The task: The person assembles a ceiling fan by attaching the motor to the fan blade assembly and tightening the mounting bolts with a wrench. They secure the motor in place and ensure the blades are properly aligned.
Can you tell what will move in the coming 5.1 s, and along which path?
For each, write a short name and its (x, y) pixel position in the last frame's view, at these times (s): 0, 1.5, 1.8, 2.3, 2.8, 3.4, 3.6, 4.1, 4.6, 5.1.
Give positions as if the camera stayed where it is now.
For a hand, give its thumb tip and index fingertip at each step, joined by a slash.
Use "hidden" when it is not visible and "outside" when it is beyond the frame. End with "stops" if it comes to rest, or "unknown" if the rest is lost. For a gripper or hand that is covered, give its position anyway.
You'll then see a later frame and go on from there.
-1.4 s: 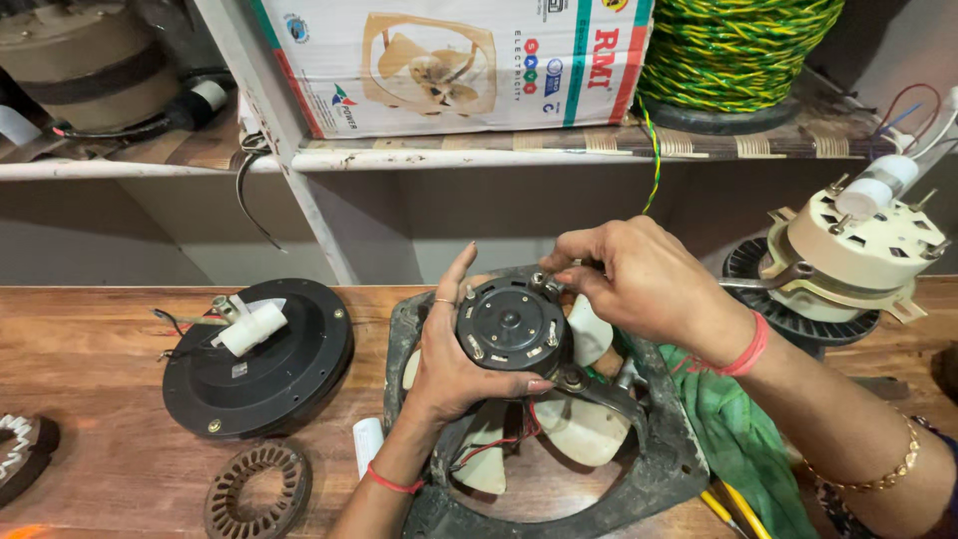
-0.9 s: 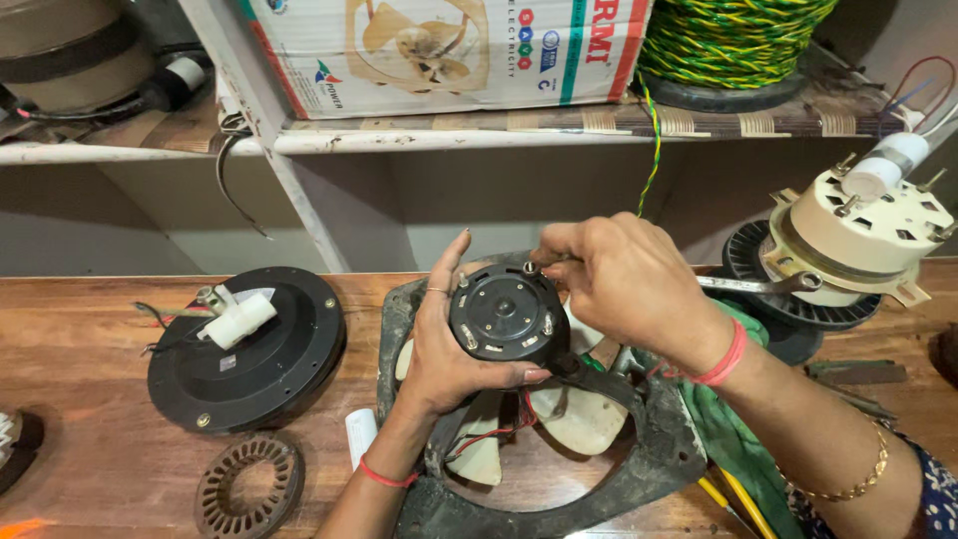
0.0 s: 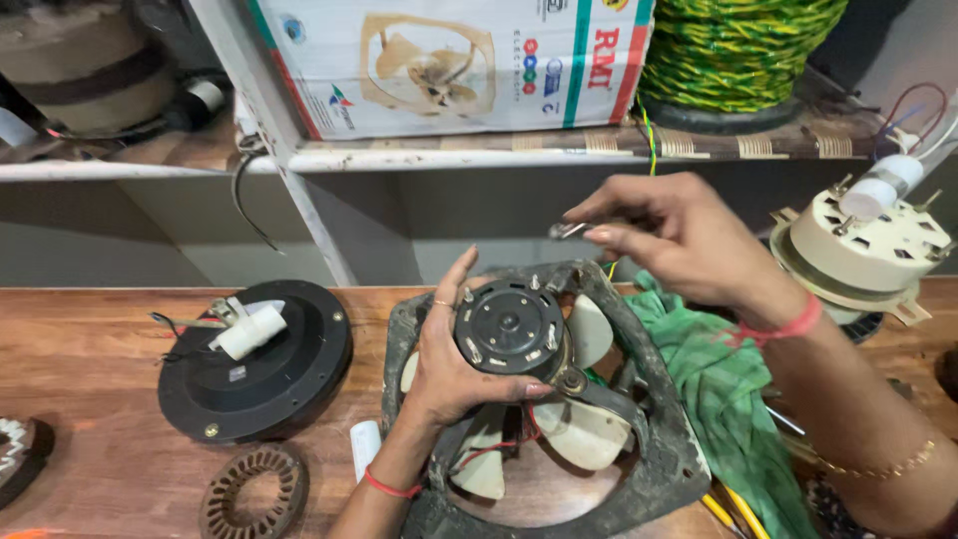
small thin ring spanner: (659, 234) (735, 358) stops
large chrome ring spanner: (784, 421) (784, 421) (785, 419) (785, 417) (813, 431) (937, 380) (720, 356) (684, 411) (725, 367) (717, 366)
left hand: (539, 389)/(473, 251) (533, 379)/(438, 227) (523, 373)/(426, 224) (539, 383)/(452, 224) outside/(784, 429) (847, 532)/(790, 375) (755, 423)/(748, 407) (695, 430)/(707, 429) (649, 492)/(646, 472) (508, 393)/(410, 295)
right hand: (592, 246)/(570, 235) (689, 450)/(672, 405) (753, 417)/(763, 402) (809, 430)/(798, 411) (844, 453)/(821, 402) (957, 363)/(934, 332) (732, 363)/(709, 289) (656, 402)/(665, 401) (652, 369)/(666, 381) (645, 375)/(641, 367)

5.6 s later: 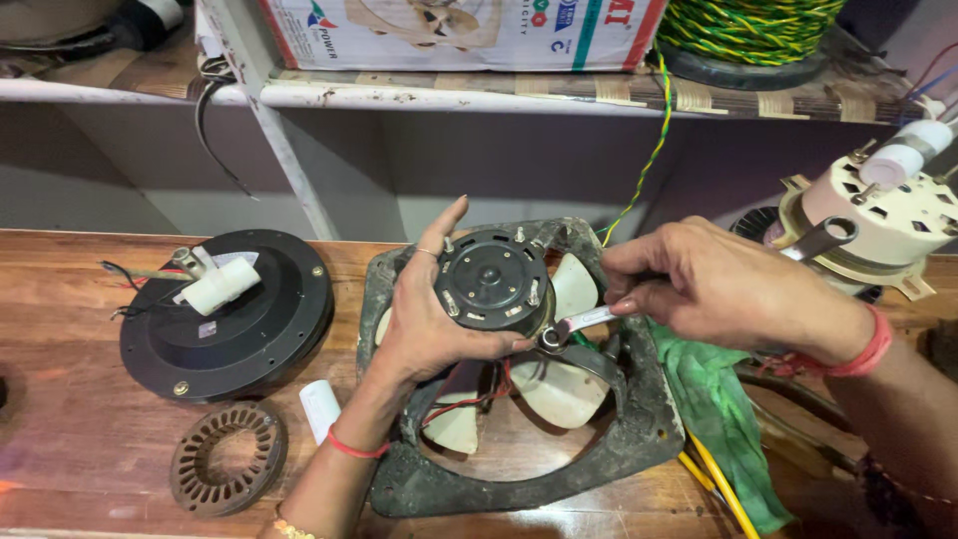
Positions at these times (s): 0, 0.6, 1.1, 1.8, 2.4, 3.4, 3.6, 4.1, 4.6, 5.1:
large chrome ring spanner: (696, 284) (626, 246) (734, 313) (738, 382) (720, 319) (634, 252) (647, 249) (648, 352) (684, 325) (727, 333)
left hand: (517, 345)/(459, 196) (518, 342)/(453, 195) (525, 343)/(454, 197) (523, 342)/(457, 199) (520, 342)/(460, 204) (556, 365)/(568, 331) (572, 364)/(582, 342) (578, 389)/(577, 370) (538, 356)/(500, 303) (500, 364)/(471, 203)
right hand: (628, 310)/(620, 304) (604, 277)/(585, 275) (648, 324)/(613, 304) (657, 370)/(616, 329) (658, 334)/(603, 317) (675, 179)/(663, 173) (698, 188)/(680, 176) (639, 407)/(631, 346) (632, 336)/(607, 314) (647, 338)/(604, 314)

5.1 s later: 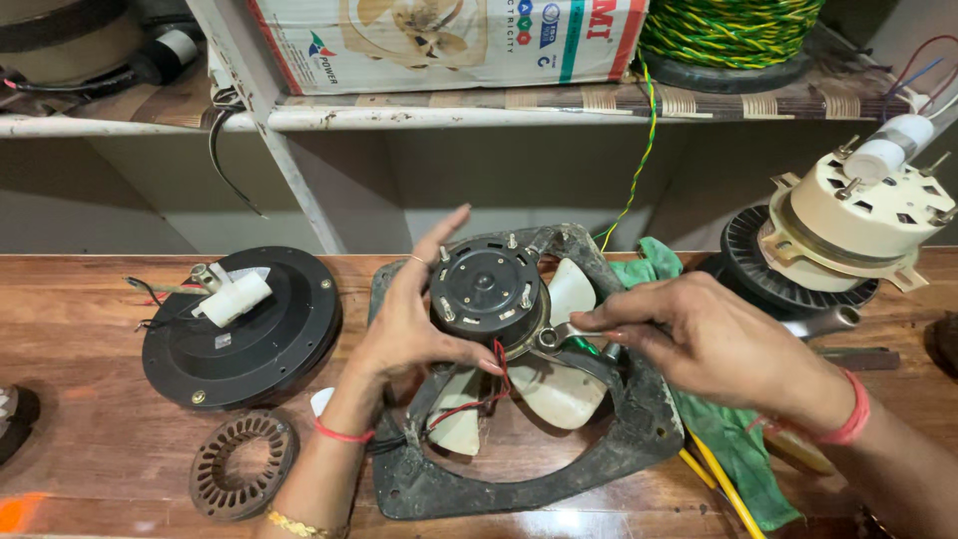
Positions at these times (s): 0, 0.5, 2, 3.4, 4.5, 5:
large chrome ring spanner: (696, 329) (663, 292) (669, 299) (701, 384) (607, 250) (563, 239)
left hand: (485, 369)/(453, 217) (496, 379)/(468, 239) stops
right hand: (622, 338)/(580, 317) (627, 316)/(569, 316) (613, 326)/(581, 313) (611, 380)/(597, 347) (565, 310)/(568, 295) (547, 314)/(556, 287)

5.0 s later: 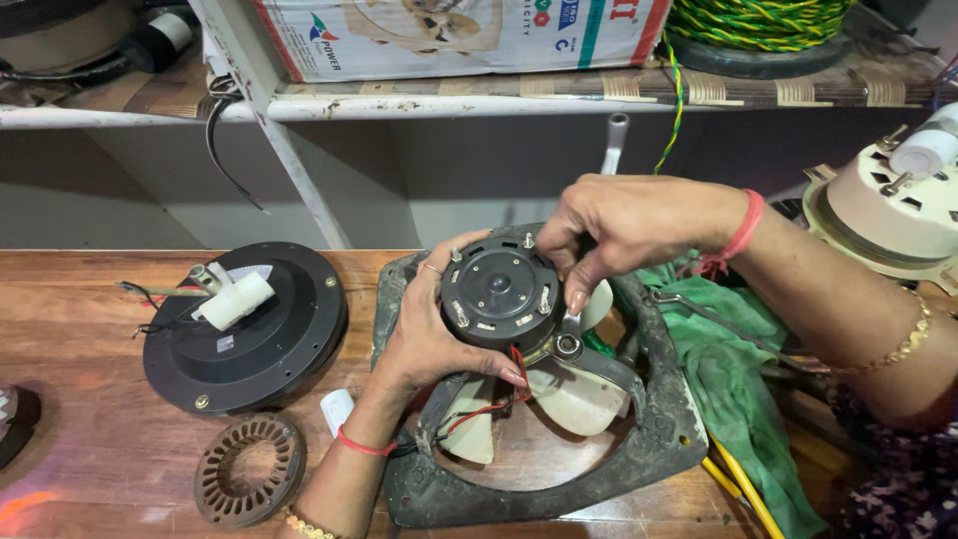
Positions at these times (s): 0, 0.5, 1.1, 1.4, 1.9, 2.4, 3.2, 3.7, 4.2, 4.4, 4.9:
large chrome ring spanner: (594, 235) (705, 331) (736, 405) (733, 364) (658, 260) (592, 234) (742, 417) (707, 306) (619, 246) (598, 236) (720, 373)
right hand: (575, 316)/(585, 286) (592, 337)/(613, 327) (636, 376)/(642, 362) (663, 352)/(657, 337) (605, 316)/(607, 303) (572, 307)/(565, 289) (636, 383)/(649, 371) (630, 321)/(646, 318) (581, 315)/(585, 299) (573, 315)/(578, 291) (599, 341)/(633, 335)

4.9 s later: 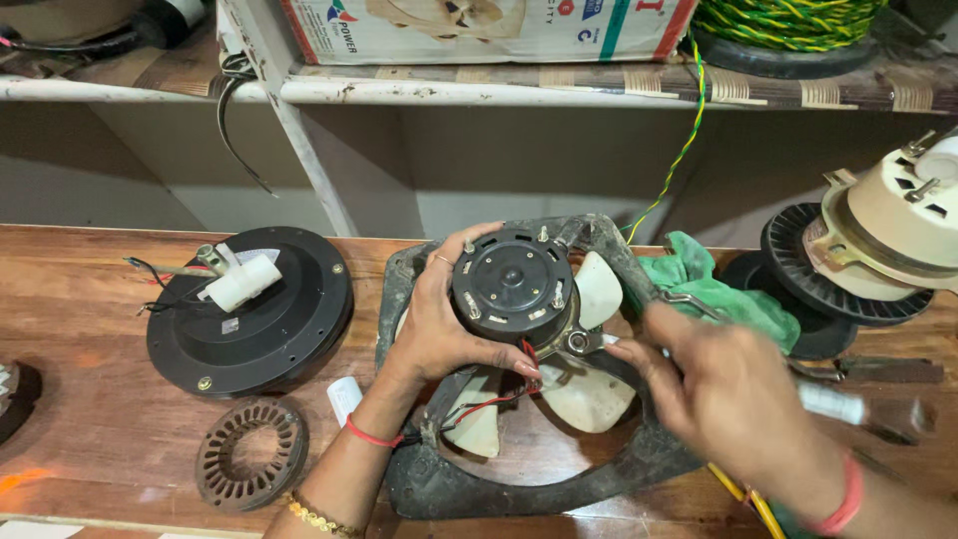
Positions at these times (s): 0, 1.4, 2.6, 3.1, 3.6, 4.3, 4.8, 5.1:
large chrome ring spanner: (741, 377) (678, 238) (769, 369) (776, 379) (774, 311) (656, 248) (625, 232) (635, 234)
left hand: (529, 370)/(495, 230) (609, 389)/(580, 347) (597, 362)/(595, 348) (607, 360)/(610, 355) (603, 360)/(611, 357) (590, 344)/(598, 325) (592, 340)/(598, 335) (596, 339)/(599, 337)
right hand: (615, 341)/(651, 336) (614, 302)/(633, 282) (626, 350)/(665, 345) (642, 353)/(671, 353) (667, 310)/(672, 321) (599, 302)/(606, 289) (592, 296)/(604, 282) (584, 299)/(610, 276)

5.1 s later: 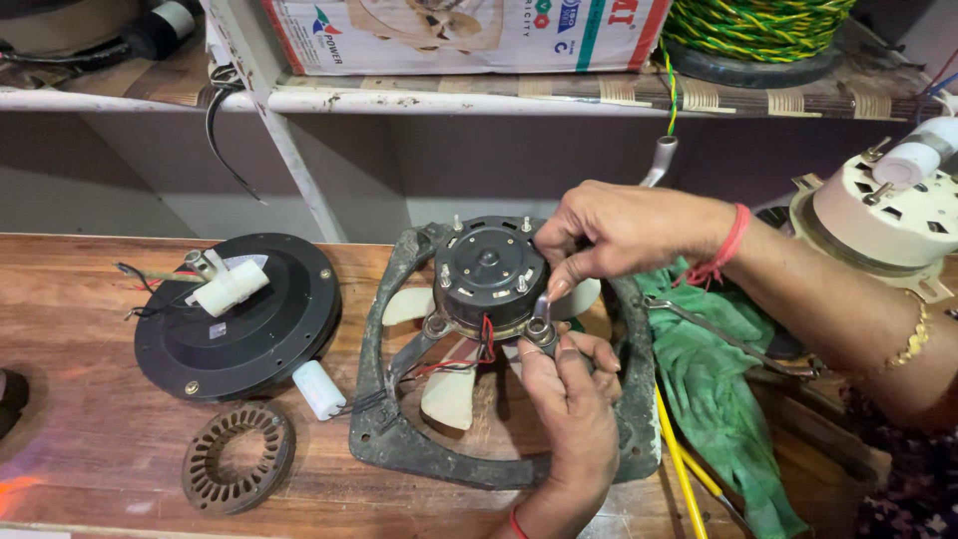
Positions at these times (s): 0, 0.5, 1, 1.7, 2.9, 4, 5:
large chrome ring spanner: (603, 238) (633, 253) (689, 370) (610, 236) (628, 253) (777, 287) (766, 426)
left hand: (570, 340)/(574, 338) (569, 339)/(574, 339) (568, 342)/(567, 332) (575, 336)/(588, 342) (569, 338)/(571, 334) (523, 399)/(513, 365) (452, 318)/(458, 339)
right hand: (555, 301)/(581, 279) (564, 311)/(569, 295) (571, 331)/(595, 329) (573, 298)/(583, 286) (557, 308)/(603, 271) (681, 258)/(714, 275) (678, 479)/(680, 370)

